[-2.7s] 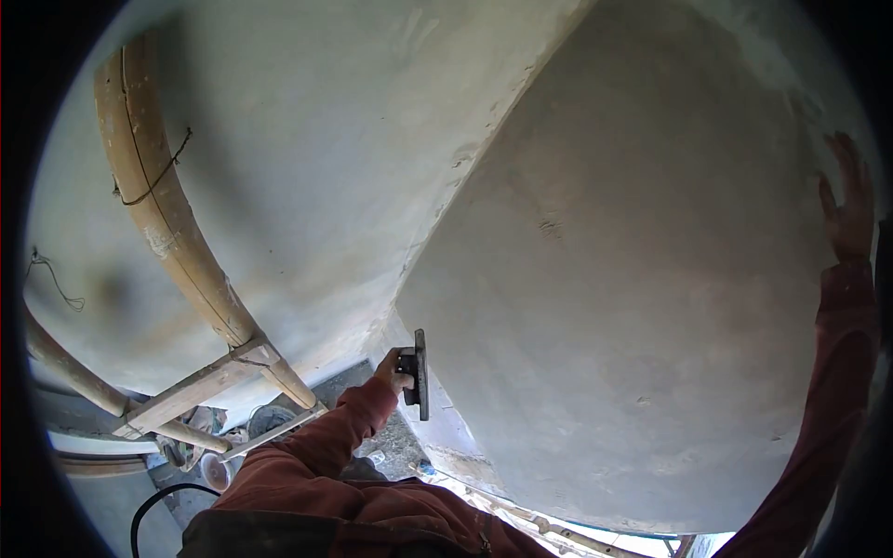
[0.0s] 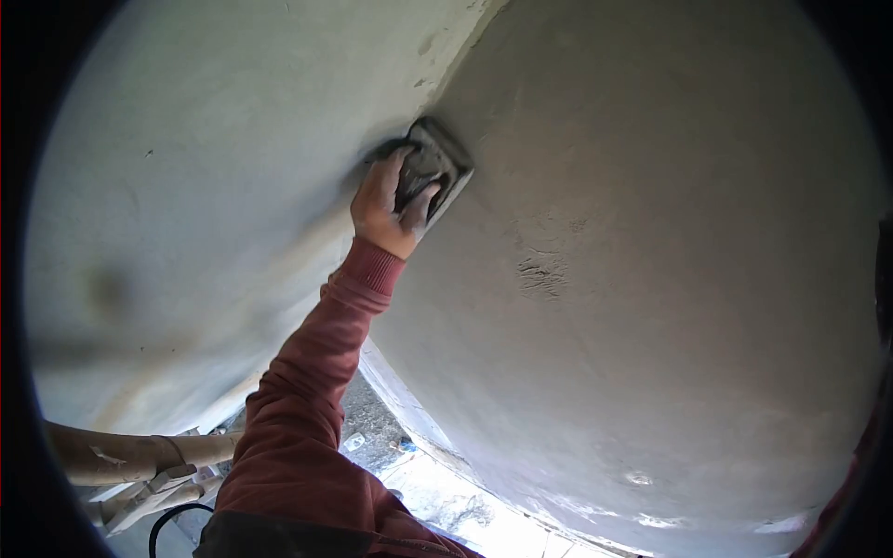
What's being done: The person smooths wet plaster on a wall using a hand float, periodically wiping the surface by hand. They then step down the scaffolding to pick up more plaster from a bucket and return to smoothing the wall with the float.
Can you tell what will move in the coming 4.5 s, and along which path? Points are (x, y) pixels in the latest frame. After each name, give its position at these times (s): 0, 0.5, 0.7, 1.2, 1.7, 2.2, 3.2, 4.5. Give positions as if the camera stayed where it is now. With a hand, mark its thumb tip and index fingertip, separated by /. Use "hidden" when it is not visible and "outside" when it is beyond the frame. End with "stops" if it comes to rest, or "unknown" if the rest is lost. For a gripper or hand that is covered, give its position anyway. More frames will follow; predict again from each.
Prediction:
dark rectangular hand float: hidden hidden hidden (546, 31) (446, 167) (458, 156) (402, 216) (520, 77)

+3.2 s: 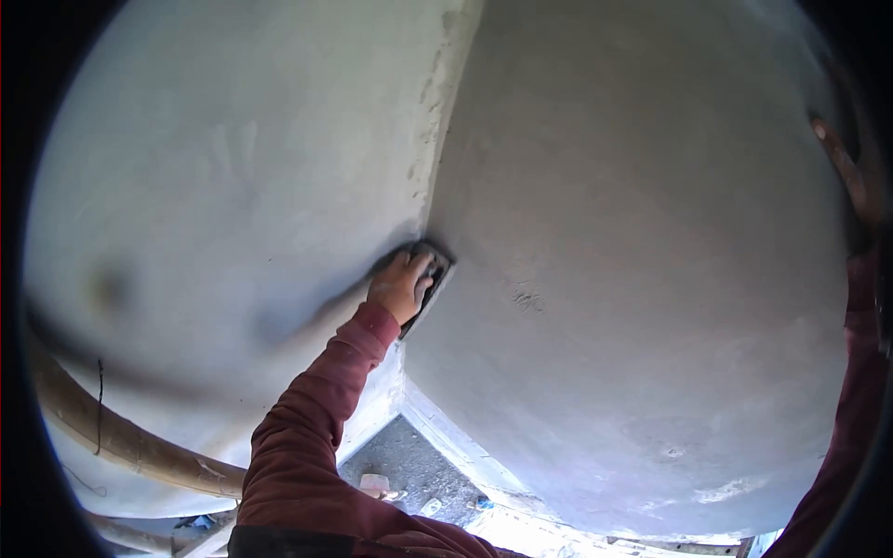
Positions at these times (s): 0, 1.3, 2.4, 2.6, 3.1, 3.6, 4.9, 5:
dark rectangular hand float: (427, 283) (464, 180) (456, 207) (421, 317) (453, 251) (442, 269) (411, 377) (413, 372)
left hand: (428, 280)/(428, 257) (463, 178)/(456, 152) (454, 199)/(453, 178) (421, 309)/(420, 293) (448, 237)/(437, 216) (441, 254)/(434, 234) (410, 371)/(411, 359) unknown

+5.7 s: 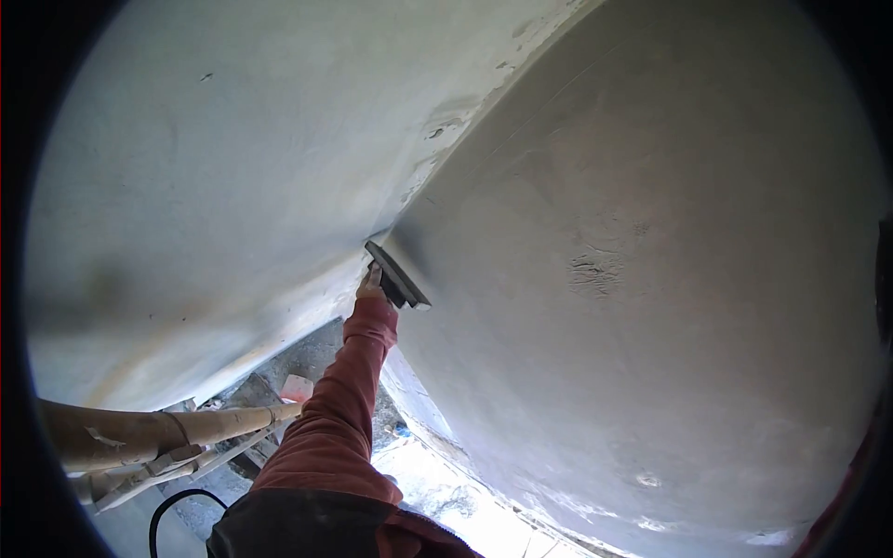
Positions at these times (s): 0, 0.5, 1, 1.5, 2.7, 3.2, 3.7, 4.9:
dark rectangular hand float: (435, 253) (507, 194) (506, 170) (737, 26) (605, 107) (452, 225) (409, 263) (326, 413)

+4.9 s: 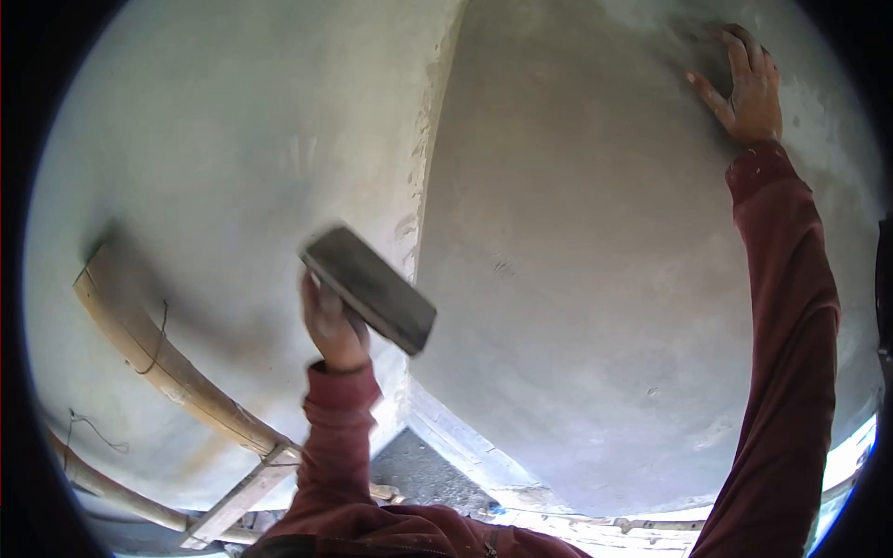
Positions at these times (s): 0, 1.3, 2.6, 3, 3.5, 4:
dark rectangular hand float: (368, 289) (492, 464) (566, 466) (558, 448) (565, 455) (526, 446)
left hand: (326, 286)/(317, 256) (458, 454)/(474, 388) (535, 490)/(554, 440) (534, 495)/(520, 390) (531, 486)/(537, 415) (505, 458)/(515, 429)
right hand: (697, 64)/(716, 31) (504, 461)/(480, 446) (541, 474)/(540, 458) (581, 462)/(559, 446) (585, 459)/(553, 445) (539, 462)/(524, 456)

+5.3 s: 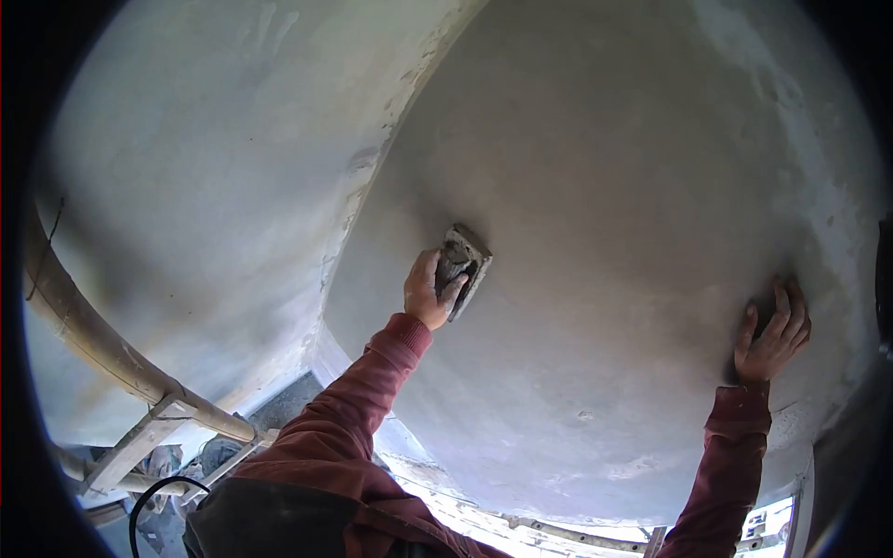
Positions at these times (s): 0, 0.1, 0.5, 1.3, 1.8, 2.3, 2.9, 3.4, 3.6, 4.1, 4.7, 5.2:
dark rectangular hand float: (462, 271) (469, 287) (472, 304) (397, 251) (415, 246) (441, 226) (423, 235) (425, 269) (440, 243) (439, 288) (483, 292) (495, 273)
left hand: (463, 276)/(445, 253) (465, 296)/(451, 270) (463, 312)/(453, 283) (407, 240)/(390, 228) (410, 231)/(393, 225) (444, 216)/(423, 210) (427, 231)/(406, 228) (429, 255)/(412, 249) (442, 235)/(418, 229) (444, 280)/(420, 273) (487, 297)/(468, 277) (499, 269)/(475, 249)

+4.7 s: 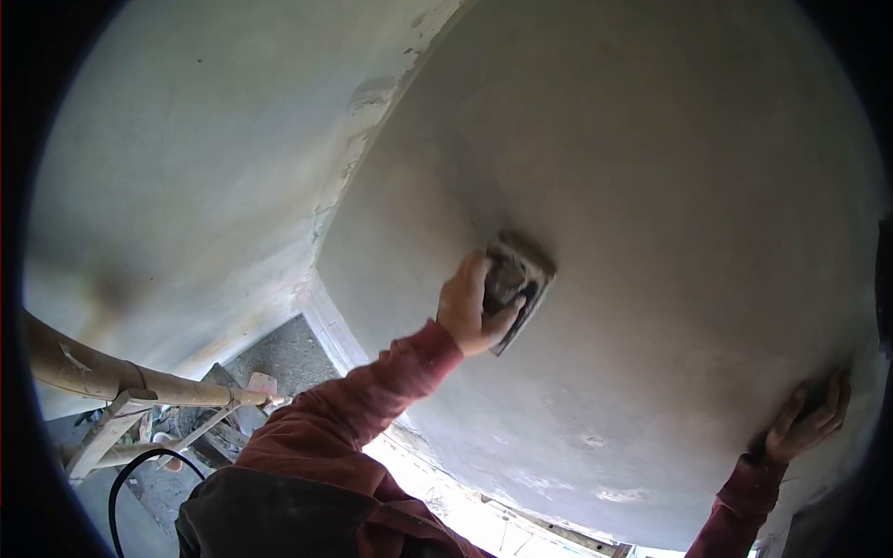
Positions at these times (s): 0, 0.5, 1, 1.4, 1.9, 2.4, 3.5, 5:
dark rectangular hand float: (512, 292) (535, 276) (505, 242) (455, 180) (470, 287) (505, 229) (624, 118) (626, 2)
left hand: (516, 298)/(495, 269) (540, 271)/(513, 238) (515, 237)/(484, 200) (471, 175)/(441, 157) (480, 271)/(461, 260) (516, 217)/(482, 187) (636, 136)/(603, 81) (651, 2)/outside

